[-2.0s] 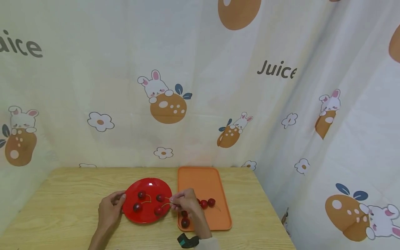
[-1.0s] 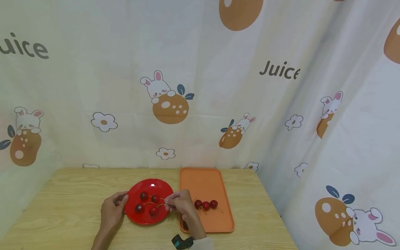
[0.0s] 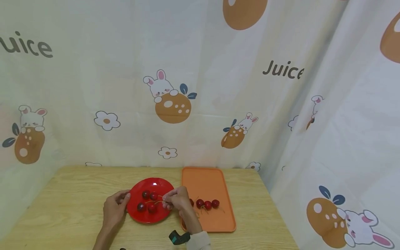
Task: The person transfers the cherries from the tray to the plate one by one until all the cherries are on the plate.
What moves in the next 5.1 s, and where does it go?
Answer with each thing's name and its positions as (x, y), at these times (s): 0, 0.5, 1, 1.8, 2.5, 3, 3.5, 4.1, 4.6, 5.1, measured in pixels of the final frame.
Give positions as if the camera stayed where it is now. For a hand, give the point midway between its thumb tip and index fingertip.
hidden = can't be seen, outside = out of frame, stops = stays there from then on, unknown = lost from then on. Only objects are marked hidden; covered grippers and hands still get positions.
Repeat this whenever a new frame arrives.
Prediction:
right hand: (171, 195) (170, 195) (173, 194) (175, 192) (173, 193) (171, 193) (174, 191) (186, 187) (200, 186) (208, 190)

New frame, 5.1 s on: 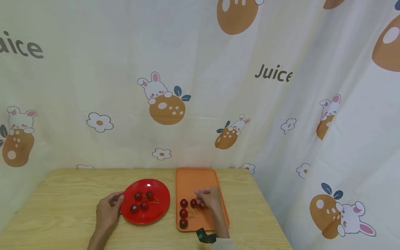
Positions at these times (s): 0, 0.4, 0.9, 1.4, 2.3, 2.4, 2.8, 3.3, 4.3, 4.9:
right hand: (202, 190) (204, 197) (204, 206) (201, 210) (201, 212) (201, 213) (202, 212) (202, 211) (203, 208) (202, 207)

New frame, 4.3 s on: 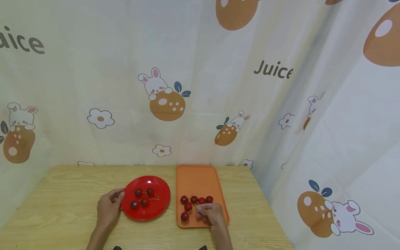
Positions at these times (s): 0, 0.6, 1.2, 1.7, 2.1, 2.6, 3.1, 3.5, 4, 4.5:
pair of red cherries: (186, 212) (185, 209) (183, 208) (181, 208) (178, 207) (175, 204) (170, 201) (166, 201) (161, 200) (159, 201)
right hand: (203, 205) (202, 203) (199, 202) (198, 201) (195, 201) (192, 198) (188, 195) (184, 195) (180, 192) (176, 193)

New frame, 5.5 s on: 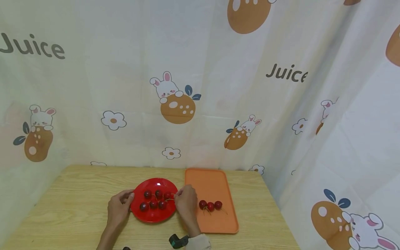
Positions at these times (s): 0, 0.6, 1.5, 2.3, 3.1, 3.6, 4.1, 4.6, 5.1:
right hand: (184, 194) (181, 195) (188, 192) (206, 192) (231, 196) (233, 207) stops

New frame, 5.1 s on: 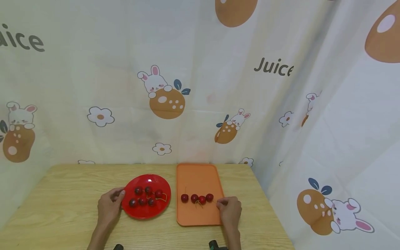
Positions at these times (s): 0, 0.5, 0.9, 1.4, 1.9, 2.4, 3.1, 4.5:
single red cherry: (209, 197) (210, 194) (211, 188) (206, 185) (199, 184) (193, 181) (181, 179) (166, 182)
right hand: (224, 200) (224, 197) (224, 192) (219, 189) (213, 187) (207, 184) (195, 182) (181, 183)

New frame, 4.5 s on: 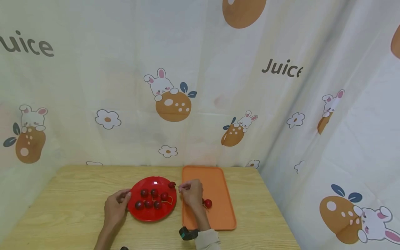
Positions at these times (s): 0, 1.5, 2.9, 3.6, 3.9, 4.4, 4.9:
right hand: (187, 186) (180, 190) (186, 189) (201, 191) (207, 191) (209, 196) (208, 204)

